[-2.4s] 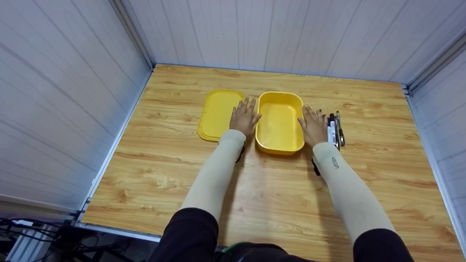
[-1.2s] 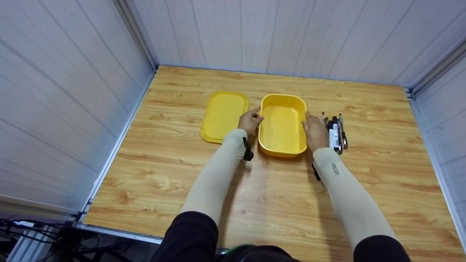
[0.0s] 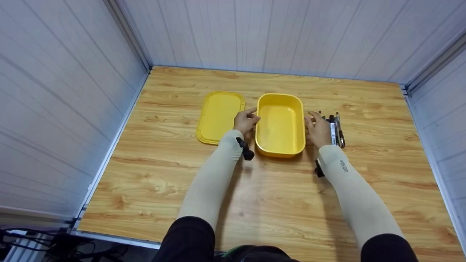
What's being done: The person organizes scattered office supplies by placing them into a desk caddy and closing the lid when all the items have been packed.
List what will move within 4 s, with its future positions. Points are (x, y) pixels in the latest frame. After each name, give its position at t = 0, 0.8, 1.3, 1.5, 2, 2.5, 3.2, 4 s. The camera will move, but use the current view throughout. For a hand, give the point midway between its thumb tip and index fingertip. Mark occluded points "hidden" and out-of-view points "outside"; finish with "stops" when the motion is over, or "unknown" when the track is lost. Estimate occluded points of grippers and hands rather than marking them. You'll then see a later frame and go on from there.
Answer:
clear pen with black grip: (323, 127) (323, 127) (323, 127) (323, 127) (321, 128) (322, 124) (327, 117) (333, 111)
right hand: (305, 112) (317, 125) (316, 127) (316, 129) (316, 134) (316, 129) (323, 115) (329, 109)

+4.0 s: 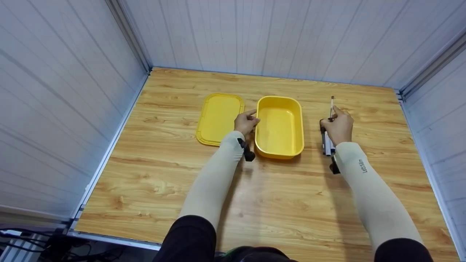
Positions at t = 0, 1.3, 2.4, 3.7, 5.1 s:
clear pen with black grip: (331, 114) (334, 111) (323, 113) (309, 113) (292, 114)
right hand: (328, 112) (331, 105) (321, 107) (307, 108) (290, 108)

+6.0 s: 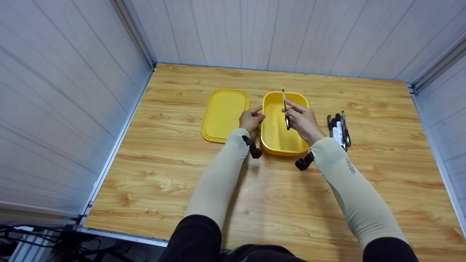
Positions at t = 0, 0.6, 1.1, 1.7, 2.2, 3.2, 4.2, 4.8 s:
clear pen with black grip: (285, 110) (278, 110) (276, 111) (273, 115) (272, 118) (268, 124) stops
right hand: (283, 103) (276, 104) (273, 106) (271, 110) (271, 114) (266, 119) (263, 122) (263, 125)

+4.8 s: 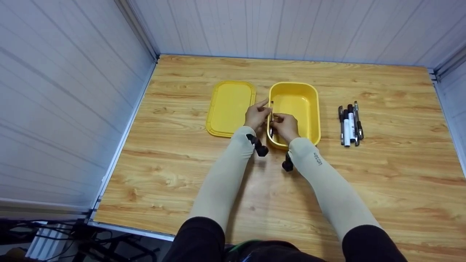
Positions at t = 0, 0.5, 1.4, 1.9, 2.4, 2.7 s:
right hand: (269, 117) (269, 117) (274, 117) (284, 111) (297, 103) (307, 102)

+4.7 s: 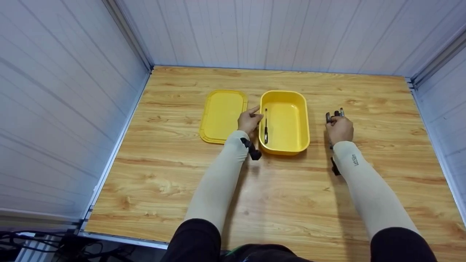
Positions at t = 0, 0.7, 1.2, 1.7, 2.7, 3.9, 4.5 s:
dark pen with black cap: (329, 130) (329, 130) (325, 129) (324, 129) (323, 129) (324, 126) (324, 122)
right hand: (327, 120) (323, 124) (321, 125) (320, 125) (318, 124) (319, 116) (319, 110)

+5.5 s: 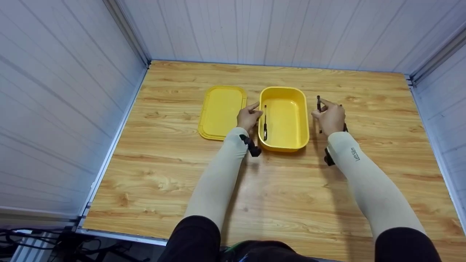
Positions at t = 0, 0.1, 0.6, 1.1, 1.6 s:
dark pen with black cap: (320, 114) (320, 113) (315, 113) (310, 115) (306, 114)
right hand: (315, 103) (315, 102) (310, 103) (305, 103) (300, 104)

